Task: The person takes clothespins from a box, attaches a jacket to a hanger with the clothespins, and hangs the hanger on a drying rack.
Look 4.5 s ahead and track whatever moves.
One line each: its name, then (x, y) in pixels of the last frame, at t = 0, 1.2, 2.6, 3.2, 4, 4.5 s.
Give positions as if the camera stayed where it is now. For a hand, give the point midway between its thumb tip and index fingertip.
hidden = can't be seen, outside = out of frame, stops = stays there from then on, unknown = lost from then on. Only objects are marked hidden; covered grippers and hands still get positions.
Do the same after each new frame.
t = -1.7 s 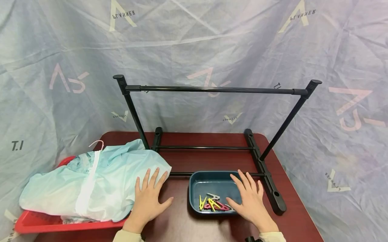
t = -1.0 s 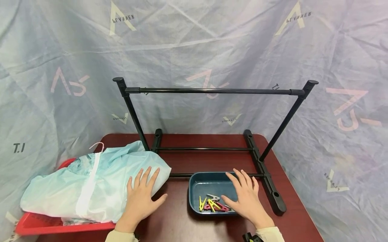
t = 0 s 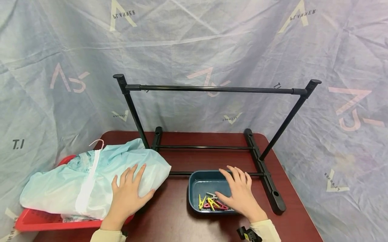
left hand: (150, 178) (137, 178) (123, 178) (118, 177) (113, 177) (109, 175)
right hand: (219, 182) (210, 178) (197, 177) (193, 176) (190, 176) (188, 175)

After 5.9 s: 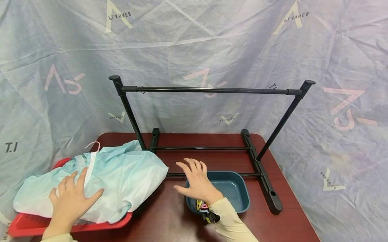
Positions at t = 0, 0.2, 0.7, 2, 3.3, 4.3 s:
left hand: (93, 179) (93, 179) (89, 178) (82, 178) (75, 181) (71, 181)
right hand: (176, 175) (175, 176) (172, 175) (169, 170) (166, 167) (162, 168)

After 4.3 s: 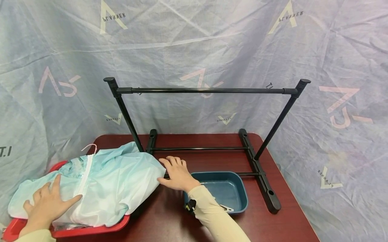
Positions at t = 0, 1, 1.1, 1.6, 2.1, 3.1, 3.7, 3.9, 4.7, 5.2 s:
left hand: (68, 184) (64, 185) (64, 185) (63, 184) (66, 189) (64, 188) (62, 190) (61, 190) (59, 193) (59, 194)
right hand: (159, 170) (153, 171) (153, 171) (150, 174) (148, 176) stops

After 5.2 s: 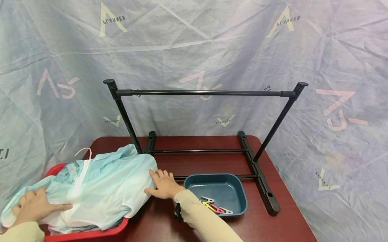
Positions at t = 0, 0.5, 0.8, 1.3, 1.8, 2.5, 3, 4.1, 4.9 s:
light blue jacket on a pink hanger: (85, 190) (85, 190) (86, 189) (87, 188) (87, 187) (88, 186) (90, 185) (93, 183) (96, 182)
left hand: (56, 197) (56, 196) (57, 193) (57, 190) (56, 188) (58, 191) (61, 192) (64, 189) (68, 187)
right hand: (147, 180) (146, 178) (147, 177) (148, 176) (148, 173) (149, 172) (150, 171) (156, 166) (159, 162)

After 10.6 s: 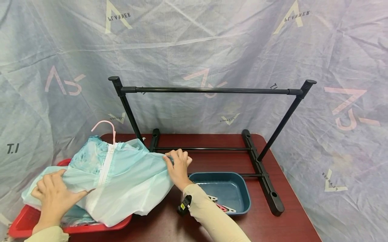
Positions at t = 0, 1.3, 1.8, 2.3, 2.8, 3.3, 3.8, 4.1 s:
left hand: (73, 182) (81, 178) (84, 170) (88, 170) (86, 173) (83, 173) (77, 180) (76, 182)

